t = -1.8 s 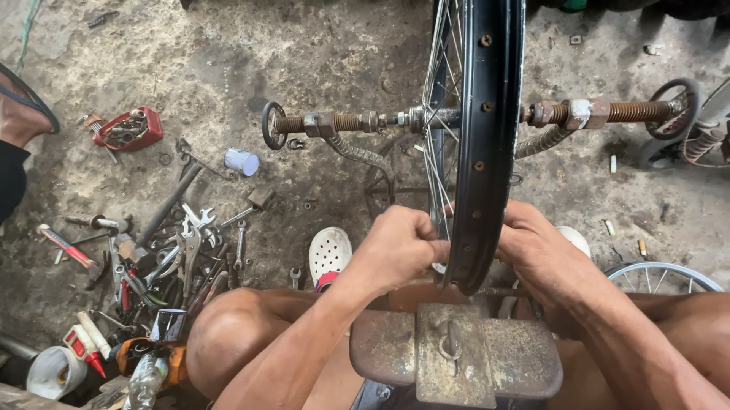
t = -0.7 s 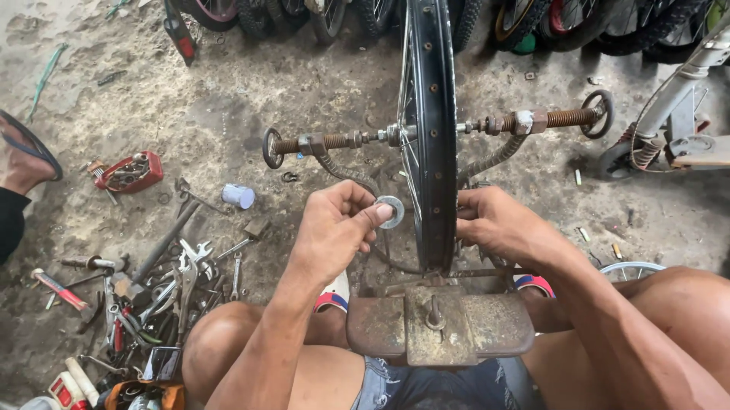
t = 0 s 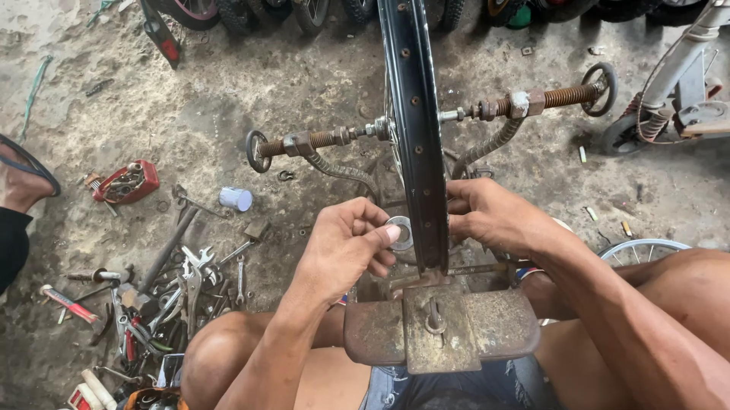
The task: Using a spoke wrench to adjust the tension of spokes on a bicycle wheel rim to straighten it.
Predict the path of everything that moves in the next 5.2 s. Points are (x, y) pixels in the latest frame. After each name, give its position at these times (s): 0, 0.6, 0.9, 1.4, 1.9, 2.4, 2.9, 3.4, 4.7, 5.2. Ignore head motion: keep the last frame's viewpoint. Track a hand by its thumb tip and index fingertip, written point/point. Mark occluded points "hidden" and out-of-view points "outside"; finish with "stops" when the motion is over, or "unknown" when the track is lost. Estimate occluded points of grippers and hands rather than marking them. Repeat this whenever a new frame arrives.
round silver spoke wrench: (398, 233) (398, 233) (393, 227) (403, 244) (409, 244) (415, 243) (421, 243) (427, 238) (439, 242) (433, 242)
black-rimmed spoked bicycle wheel: (414, 123) (405, 124) (404, 126) (404, 122) (402, 124) (409, 125) (427, 127) (444, 118) (451, 116) (440, 122)
left hand: (392, 226)/(392, 229) (392, 229)/(389, 230) (387, 222)/(386, 225) (398, 241)/(397, 239) (405, 248)/(408, 247) (413, 246)/(415, 242) (421, 239)/(414, 241) (419, 234)/(417, 234) (423, 243)/(429, 237) (424, 239)/(417, 221)
right hand: (439, 228)/(420, 203) (436, 226)/(429, 210) (438, 190)/(433, 186) (432, 210)/(431, 170) (424, 225)/(434, 172) (425, 223)/(426, 178) (427, 225)/(431, 218) (443, 215)/(455, 168) (447, 212)/(470, 209) (438, 221)/(435, 207)

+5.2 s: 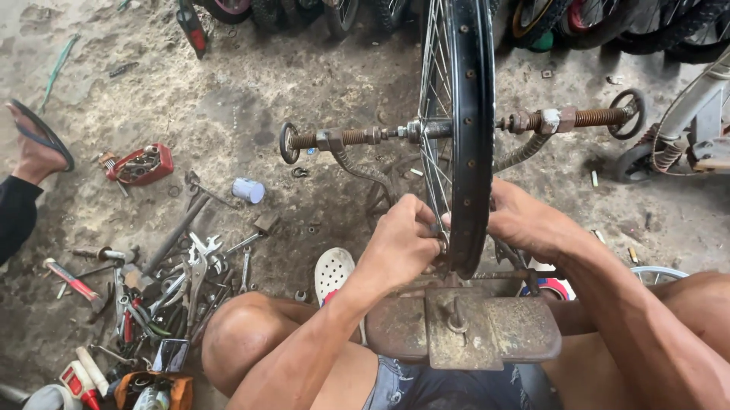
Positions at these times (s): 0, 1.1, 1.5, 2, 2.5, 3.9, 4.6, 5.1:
black-rimmed spoked bicycle wheel: (459, 129) (443, 130) (436, 131) (440, 132) (436, 133) (448, 133) (441, 133) (436, 132)
left hand: (435, 241)/(428, 223) (440, 244)/(453, 238) (440, 247)/(449, 242) (436, 251)/(446, 245) (437, 255)/(447, 241) (444, 246)/(441, 249) (447, 254)/(447, 261) (434, 251)/(447, 249)
right hand: (450, 223)/(446, 210) (452, 217)/(447, 185) (448, 226)/(445, 183) (446, 231)/(442, 182) (446, 226)/(447, 182) (453, 229)/(441, 185) (452, 231)/(453, 183) (453, 223)/(450, 188)

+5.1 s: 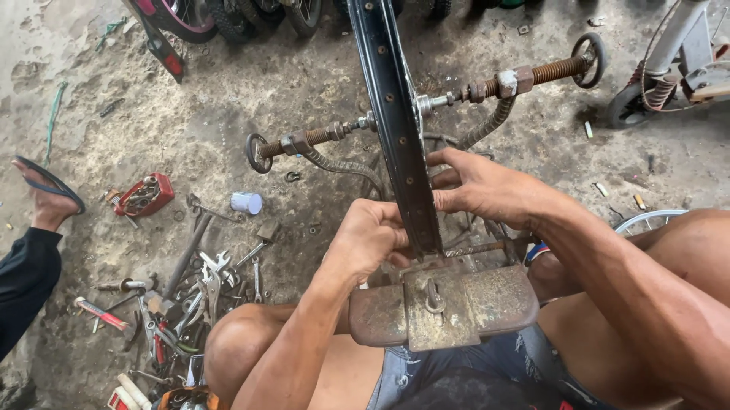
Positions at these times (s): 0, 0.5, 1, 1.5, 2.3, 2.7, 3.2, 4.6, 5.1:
black-rimmed spoked bicycle wheel: (395, 112) (403, 111) (406, 109) (407, 108) (407, 109) (409, 108) (411, 106) (416, 106) (410, 108)
left hand: (413, 232)/(426, 228) (416, 223)/(412, 221) (417, 230)/(428, 226) (428, 223)/(428, 227) (421, 227)/(424, 229) (439, 212)/(425, 233) (427, 219)/(419, 228) (432, 226)/(431, 237) (425, 229)/(433, 228)
right hand: (423, 202)/(423, 165) (425, 199)/(424, 166) (426, 196)/(425, 168) (429, 200)/(425, 166) (429, 203)/(422, 165) (430, 208)/(412, 159) (432, 211)/(412, 163) (433, 214)/(426, 183) (432, 214)/(412, 170)

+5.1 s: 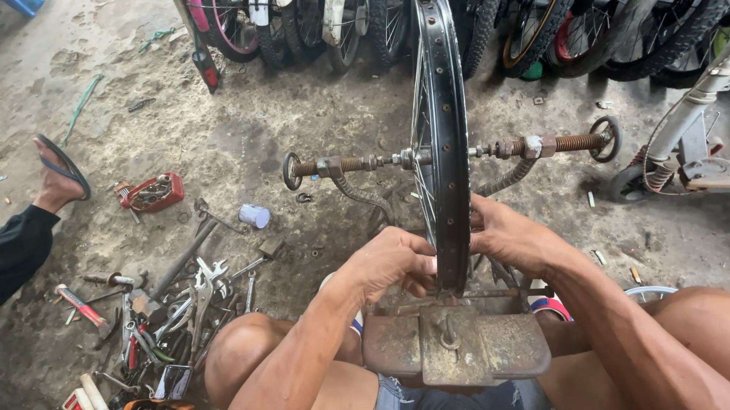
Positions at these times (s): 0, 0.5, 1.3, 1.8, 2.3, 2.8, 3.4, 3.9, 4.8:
round silver spoke wrench: (435, 265) (432, 256) (427, 242) (431, 259) (430, 264) (429, 269) hidden hidden hidden
left hand: (440, 265)/(447, 266) (441, 263)/(441, 267) (419, 239)/(423, 232) (429, 260)/(430, 255) (432, 260)/(428, 250) (431, 264)/(430, 265) (434, 265)/(436, 265) (439, 269)/(437, 269) (427, 271)/(427, 272)

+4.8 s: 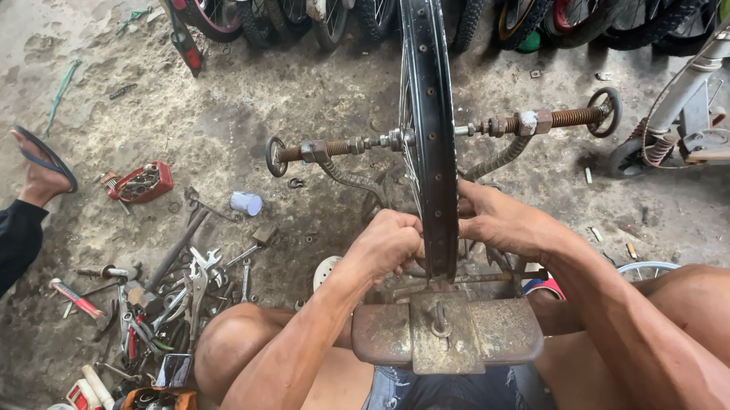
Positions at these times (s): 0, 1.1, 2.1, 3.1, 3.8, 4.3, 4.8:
round silver spoke wrench: hidden hidden (359, 189) (384, 214) (419, 254) hidden hidden
left hand: (421, 254)/(421, 255) (434, 248)/(423, 255) (350, 182)/(347, 184) (376, 209)/(373, 208) (424, 250)/(418, 249) (427, 253)/(428, 258) (431, 250)/(412, 256)
right hand: (439, 231)/(425, 192) (445, 233)/(432, 208) (449, 236)/(435, 212) (452, 189)/(444, 194) (437, 231)/(421, 219) (435, 238)/(420, 228) (434, 240)/(423, 232)

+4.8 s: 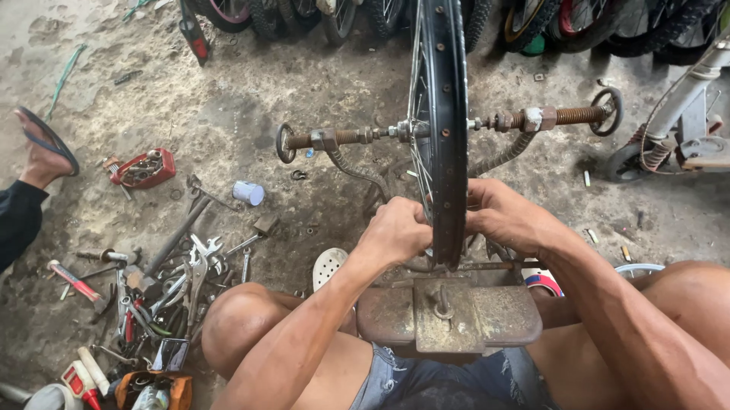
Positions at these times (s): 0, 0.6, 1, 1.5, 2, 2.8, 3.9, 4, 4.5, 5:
left hand: (437, 234)/(418, 240) (423, 234)/(416, 234) (430, 240)/(433, 241) (432, 241)/(428, 243) (470, 221)/(460, 235) (431, 246)/(441, 242) (427, 234)/(422, 237) (427, 240)/(425, 239) (422, 245)/(432, 244) (435, 238)/(433, 243)
right hand: (441, 223)/(429, 216) (450, 222)/(434, 205) (447, 209)/(435, 202) (438, 232)/(429, 222) (442, 220)/(426, 210) (443, 216)/(429, 215) (443, 217)/(425, 206) (443, 218)/(428, 214) (444, 218)/(430, 216) (437, 230)/(428, 225)

